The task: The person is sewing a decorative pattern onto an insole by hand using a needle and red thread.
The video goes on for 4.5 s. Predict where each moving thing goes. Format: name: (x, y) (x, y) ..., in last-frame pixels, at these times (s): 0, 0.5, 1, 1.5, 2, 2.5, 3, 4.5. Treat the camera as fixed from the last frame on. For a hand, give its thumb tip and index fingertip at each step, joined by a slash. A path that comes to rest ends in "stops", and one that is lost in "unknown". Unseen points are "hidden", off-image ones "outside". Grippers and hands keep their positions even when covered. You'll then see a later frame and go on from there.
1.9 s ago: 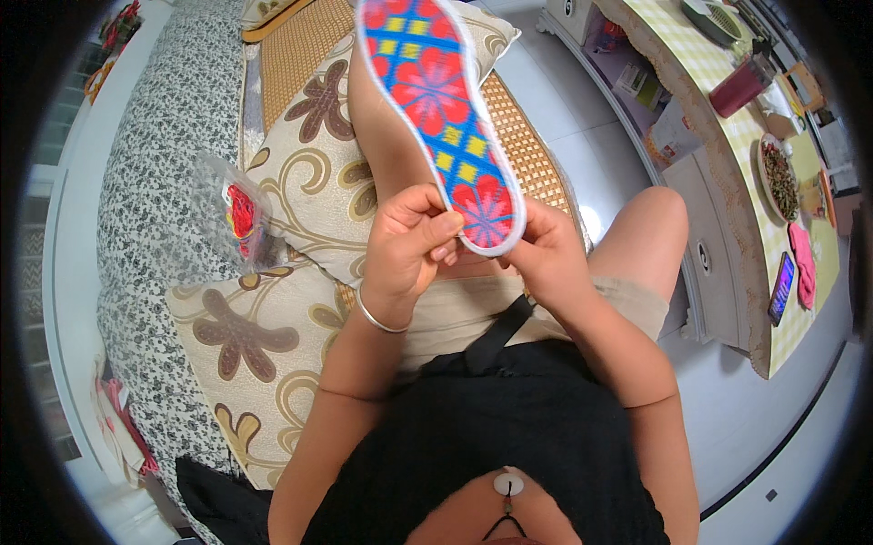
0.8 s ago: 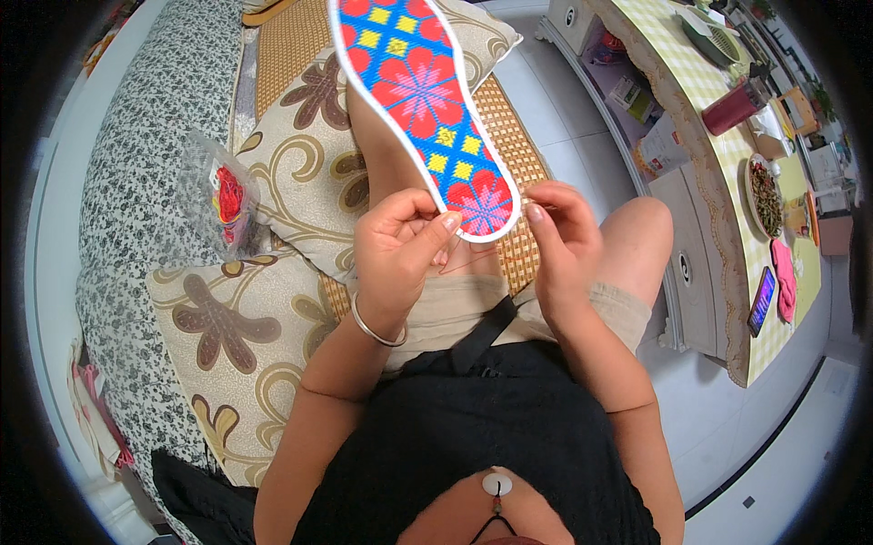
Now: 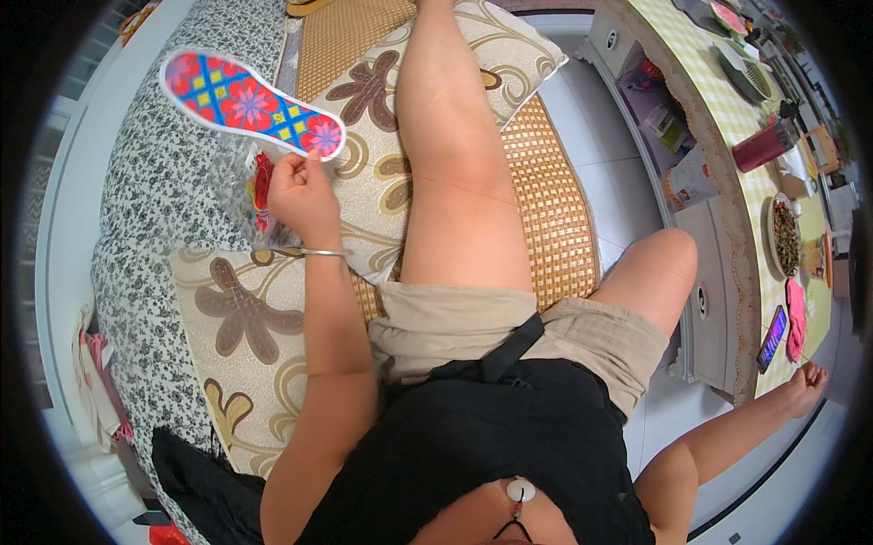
colorful embroidered insole: (252, 106) (397, 109) (403, 113) (406, 120) (401, 126) (393, 222) (422, 148) (388, 170)
needle with red thread: (812, 368) (557, 231) (524, 230) (525, 231) (521, 230) (518, 232) (536, 233) (526, 239)
left hand: (318, 150)/(316, 158) (484, 210)/(478, 202) (496, 223)/(494, 216) (499, 226)/(499, 216) (497, 226)/(497, 217) (517, 243)/(514, 223) (492, 221)/(490, 209) (500, 237)/(499, 221)
right hand: (826, 370)/(821, 381) (570, 253)/(578, 238) (541, 252)/(546, 241) (540, 251)/(545, 240) (537, 251)/(542, 240) (525, 250)/(537, 250) (555, 256)/(558, 246) (542, 258)/(543, 250)

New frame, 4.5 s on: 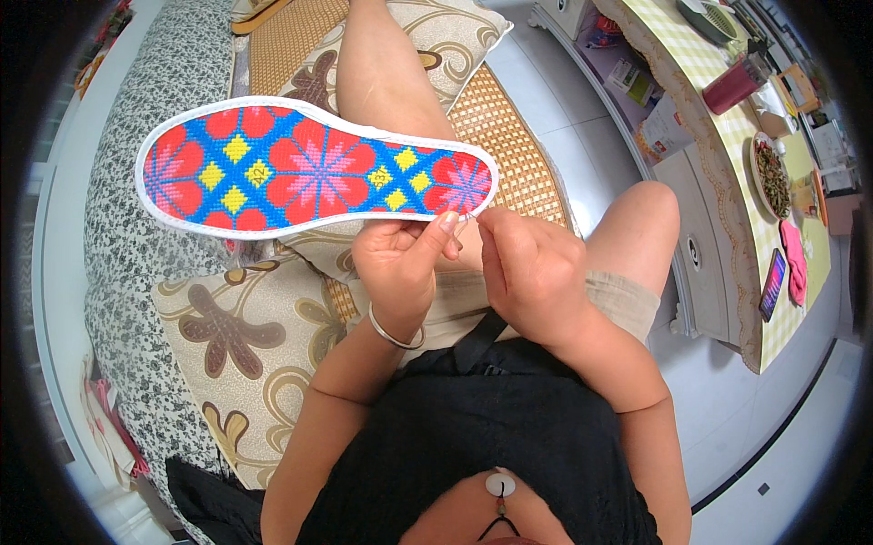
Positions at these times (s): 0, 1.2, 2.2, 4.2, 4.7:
colorful embroidered insole: (321, 170) (384, 117) (334, 148) (477, 100) (410, 96)
needle with red thread: (473, 215) (476, 236) (477, 228) hidden (522, 211)
left hand: (446, 217)/(442, 201) (448, 221)/(448, 215) (447, 223)/(443, 211) (470, 206)/(474, 200) (428, 203)/(450, 184)
right hand: (495, 233)/(492, 224) (493, 246)/(493, 232) (496, 226)/(504, 224) (521, 214)/(524, 217) (527, 224)/(523, 214)

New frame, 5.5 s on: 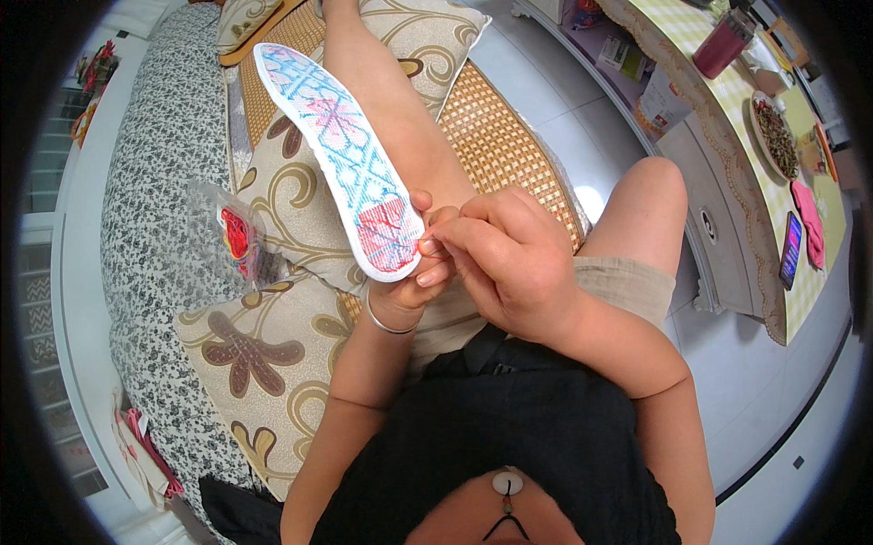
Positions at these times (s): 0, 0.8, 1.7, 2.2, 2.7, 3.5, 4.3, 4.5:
colorful embroidered insole: (346, 157) (393, 125) (422, 114) (314, 90) (344, 86) (403, 97) (403, 101) (412, 103)
needle with red thread: (419, 243) (479, 226) (684, 175) (756, 162) (793, 174) (469, 227) stops
left hand: (388, 211)/(421, 195) (425, 222)/(441, 207) (451, 225)/(452, 211) (337, 181)/(330, 178) (380, 175)/(379, 169) (439, 214)/(436, 210) (444, 222)/(437, 216) (449, 226)/(439, 223)
right hand: (454, 244)/(452, 231) (478, 230)/(473, 222) (510, 211)/(511, 187) (795, 167)/(799, 158) (797, 187)/(798, 168) (495, 240)/(490, 224) (500, 240)/(489, 230) (496, 243)/(486, 234)

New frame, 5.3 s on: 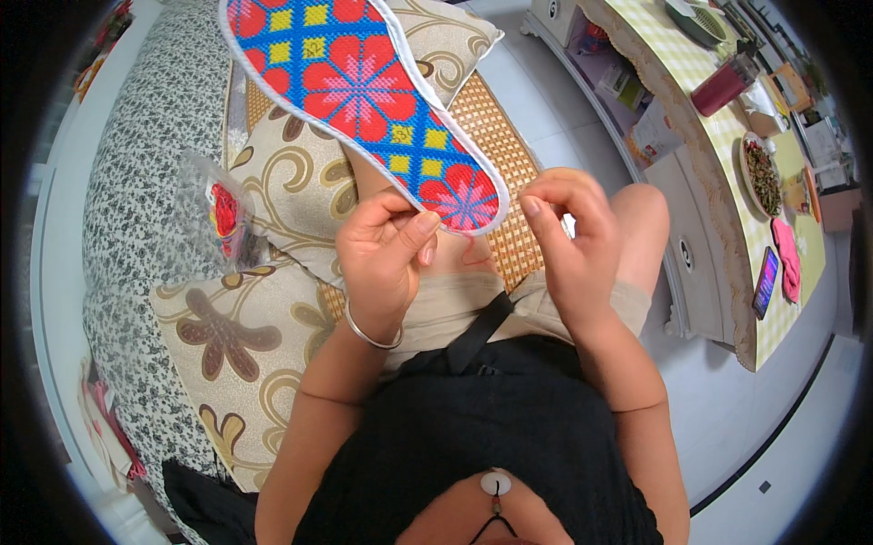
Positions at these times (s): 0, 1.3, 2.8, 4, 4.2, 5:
colorful embroidered insole: (368, 98) (345, 139) (440, 111) (439, 147) (441, 137) (413, 111)
needle with red thread: (472, 241) (473, 214) hidden (452, 240) (476, 241) (455, 226)
left hand: (432, 219)/(427, 204) (369, 192)/(383, 215) (448, 229)/(449, 220) (427, 221)/(442, 218) (435, 225)/(445, 220) (445, 221)/(439, 217)
right hand: (517, 210)/(517, 201) (517, 219)/(513, 208) (483, 230)/(473, 218) (473, 249)/(456, 238) (473, 245)/(460, 238) (481, 246)/(476, 229)

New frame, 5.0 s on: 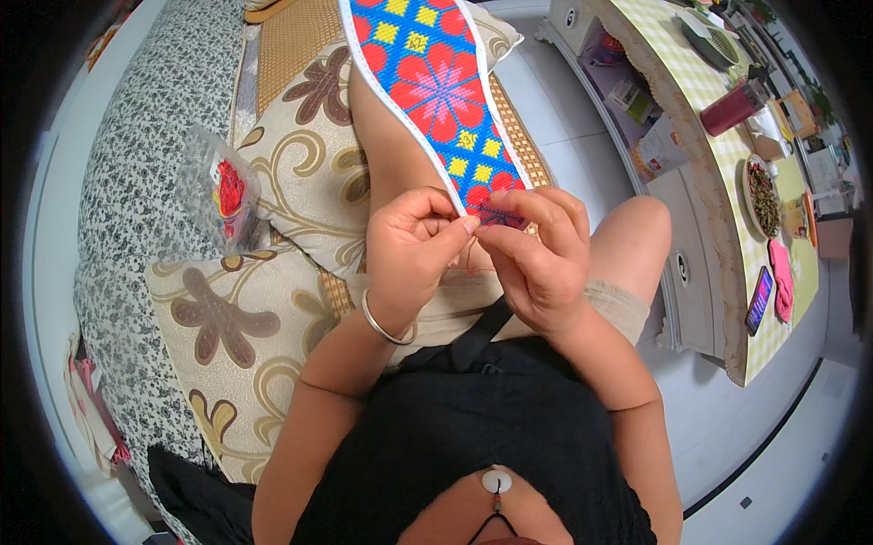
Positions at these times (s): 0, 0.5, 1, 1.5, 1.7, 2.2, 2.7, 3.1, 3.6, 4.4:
colorful embroidered insole: (445, 104) (225, 105) (397, 78) (415, 91) (416, 91) (412, 92) (430, 113) (386, 105) (340, 160) (365, 105)
needle with red thread: (480, 222) (806, 323) (510, 213) (500, 218) (491, 219) (487, 220) (481, 220) (485, 225) (511, 211) (694, 214)
left hand: (467, 217)/(461, 212) (292, 145)/(289, 151) (448, 192)/(443, 193) (464, 206)/(456, 207) (464, 208)/(457, 206) (463, 212)/(459, 208) (465, 220)/(463, 219) (460, 214)/(454, 208) (457, 220)/(453, 206) (408, 185)/(417, 169)
right hand: (503, 244)/(503, 226) (824, 321)/(820, 332) (533, 231)/(536, 214) (512, 229)/(518, 215) (507, 234)/(511, 222) (504, 239)/(509, 229) (492, 237)/(495, 232) (505, 242)/(508, 240) (527, 213)/(525, 205) (712, 203)/(711, 199)

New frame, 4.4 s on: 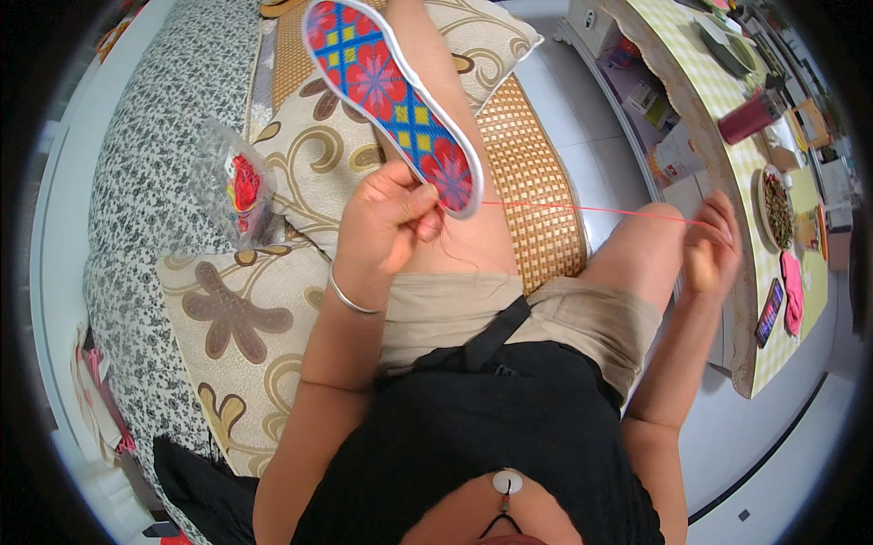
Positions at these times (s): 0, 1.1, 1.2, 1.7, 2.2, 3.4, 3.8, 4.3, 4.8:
colorful embroidered insole: (389, 102) (397, 135) (400, 134) (407, 135) (440, 100) (234, 124) (345, 108) (347, 114) (333, 133)
needle with red thread: (712, 225) (435, 229) (436, 230) (440, 229) hidden (800, 332) (501, 206) (482, 204) (484, 209)
left hand: (431, 185)/(440, 169) (408, 195)/(420, 220) (409, 198)/(421, 219) (421, 205)/(434, 215) (480, 205)/(487, 202) (312, 136)/(312, 144) (443, 185)/(444, 180) (452, 197)/(449, 186) (461, 212)/(459, 192)
right hand: (730, 215)/(730, 211) (466, 239)/(467, 228) (465, 239)/(466, 227) (468, 240)/(465, 229) (514, 220)/(508, 218) (803, 330)/(809, 326) (531, 223)/(533, 209) (507, 225)/(507, 210) (502, 234)/(510, 233)

